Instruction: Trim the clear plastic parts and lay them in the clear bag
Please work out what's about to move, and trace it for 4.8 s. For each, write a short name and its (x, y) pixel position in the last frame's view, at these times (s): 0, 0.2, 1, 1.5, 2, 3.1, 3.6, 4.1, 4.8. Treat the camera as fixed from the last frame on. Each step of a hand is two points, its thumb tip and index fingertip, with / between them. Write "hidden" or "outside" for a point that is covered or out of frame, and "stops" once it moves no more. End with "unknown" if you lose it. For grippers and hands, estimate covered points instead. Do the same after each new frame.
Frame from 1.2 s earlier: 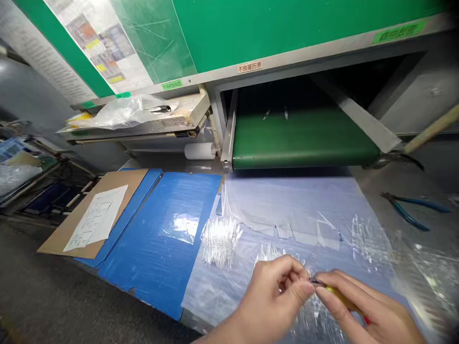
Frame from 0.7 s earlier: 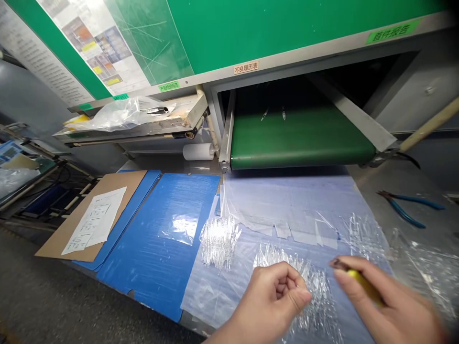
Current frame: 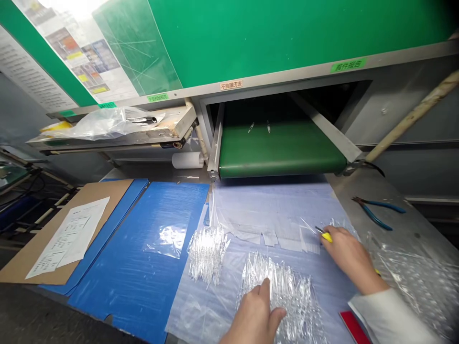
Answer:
yellow and black utility knife: (344, 249) (331, 242) (354, 250) (366, 254) hidden (364, 282) (354, 319) (355, 325) (350, 293)
bunch of clear plastic parts: hidden hidden hidden hidden hidden (320, 298) (313, 334) (296, 329) (292, 311)
left hand: (279, 307)/(269, 278) (251, 284)/(250, 273) (250, 290)/(246, 273) (247, 286)/(245, 272) (244, 280)/(246, 270) (349, 320)/(345, 298) unknown
right hand: (324, 233)/(325, 233) (312, 229)/(313, 229) (320, 225)/(337, 229) (330, 231)/(341, 235) unknown

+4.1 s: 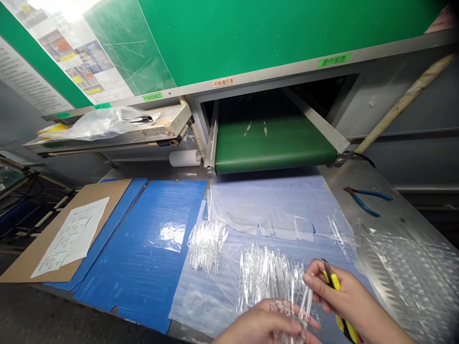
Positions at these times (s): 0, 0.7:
yellow and black utility knife: (339, 298) (333, 269)
bunch of clear plastic parts: (287, 306) (282, 289)
left hand: (302, 333)/(318, 331) (302, 295)/(302, 285)
right hand: (296, 276)/(311, 288) (308, 236)/(312, 252)

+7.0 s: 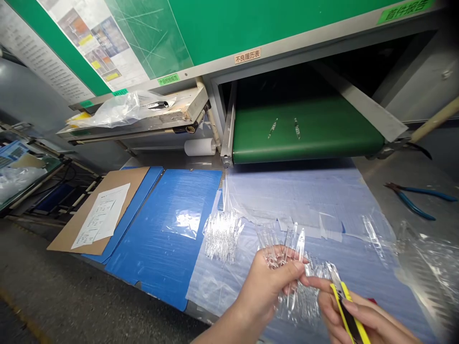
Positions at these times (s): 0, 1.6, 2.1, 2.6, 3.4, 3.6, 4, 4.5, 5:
yellow and black utility knife: (346, 311) hidden hidden hidden (321, 265) (338, 269) (341, 272) (343, 282) (345, 292)
bunch of clear plastic parts: (280, 263) (279, 267) (280, 269) (276, 268) (272, 257) (284, 264) (279, 267) stops
clear plastic strip: hidden hidden hidden hidden hidden hidden (318, 290) (310, 271) (311, 274)
left hand: (306, 262)/(301, 263) (316, 273)/(310, 275) (311, 271)/(308, 281) (318, 282)/(313, 289) (287, 254)/(296, 256) (307, 268)/(317, 270) (295, 255)/(303, 268) (316, 271)/(315, 272) (316, 274)/(311, 276)

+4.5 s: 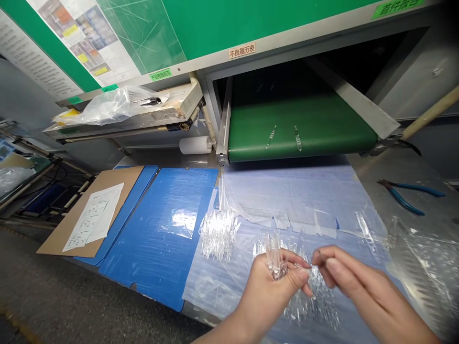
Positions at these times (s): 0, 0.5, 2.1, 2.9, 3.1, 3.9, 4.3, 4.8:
yellow and black utility knife: (338, 279) (339, 289) (381, 267) (349, 278) (357, 293) (354, 278) (343, 294) (342, 294)
bunch of clear plastic parts: (275, 261) (276, 264) (273, 270) (275, 267) (284, 269) (283, 269) (276, 266) (277, 269)
clear plastic strip: hidden hidden hidden (325, 278) (330, 298) (316, 286) (309, 280) (308, 281)
left hand: (311, 269)/(310, 270) (311, 272)/(306, 274) (310, 282)/(307, 293) (290, 257)/(297, 262) (318, 281)/(311, 278) (317, 286)/(314, 278) (312, 275)/(307, 274) (313, 278)/(308, 278)
right hand: (322, 261)/(312, 266) (315, 279)/(311, 285) (351, 263)/(342, 253) (316, 263)/(338, 282) (325, 259)/(333, 280) (329, 266)/(321, 274) (317, 289)/(311, 291) (316, 288)/(312, 290)

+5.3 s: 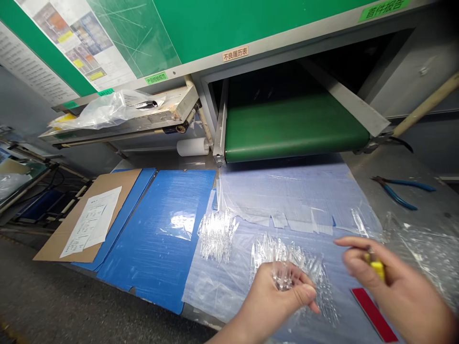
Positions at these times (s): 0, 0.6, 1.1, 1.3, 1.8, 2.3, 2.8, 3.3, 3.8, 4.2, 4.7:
yellow and black utility knife: (333, 271) (330, 256) (332, 265) (334, 265) (327, 288) (326, 284) (357, 265) (341, 257) (334, 264) (324, 269) (337, 281)
bunch of clear plastic parts: (283, 276) (282, 274) (278, 273) (282, 275) (273, 268) (276, 269) (282, 281) (271, 275) (261, 258) (288, 275) (283, 284)
clear plastic strip: hidden hidden (306, 291) (303, 292) (296, 274) (294, 273) hidden hidden hidden hidden hidden
left hand: (322, 291)/(316, 292) (301, 267)/(306, 261) (301, 266)/(303, 268) (310, 276)/(310, 280) (299, 271)/(298, 278) (298, 271)/(297, 282) (303, 282)/(302, 302) (287, 274)/(290, 273) (269, 258)/(272, 258) (313, 288)/(305, 282) (299, 270)/(307, 281)

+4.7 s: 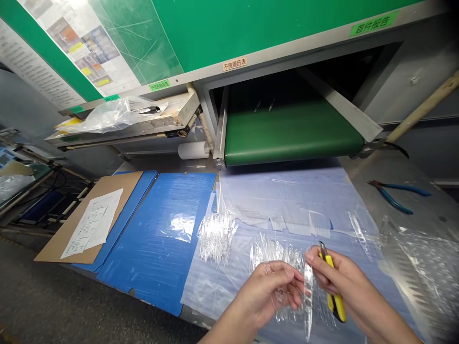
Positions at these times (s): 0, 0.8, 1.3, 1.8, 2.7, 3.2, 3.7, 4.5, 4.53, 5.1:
yellow and black utility knife: (332, 282) (325, 287) (324, 287) (324, 285) (352, 276) (328, 273) (330, 270) (322, 288) (322, 288) (321, 284)
bunch of clear plastic parts: (280, 285) (271, 272) (270, 271) (270, 270) (275, 271) (285, 280) (275, 269) (272, 268) stops
clear plastic strip: (308, 296) (296, 274) (295, 274) (294, 274) hidden hidden hidden hidden hidden hidden
clear plastic strip: hidden hidden hidden hidden (321, 280) (296, 276) (302, 289) (292, 273) stops
left hand: (295, 271)/(303, 282) (299, 272)/(296, 274) (301, 273)/(297, 277) (297, 273)/(295, 281) (299, 272)/(298, 265) (299, 267)/(307, 269) (304, 276)/(309, 285) (299, 274)/(294, 274) (298, 273)/(294, 274) (296, 269)/(295, 278)
right hand: (304, 251)/(317, 271) (303, 281)/(302, 293) (301, 277)/(301, 296) (298, 278)/(298, 288) (316, 257)/(328, 274) (299, 247)/(303, 264) (301, 242)/(309, 257) (302, 282)/(303, 293) (302, 282)/(303, 293) (300, 279)/(297, 280)

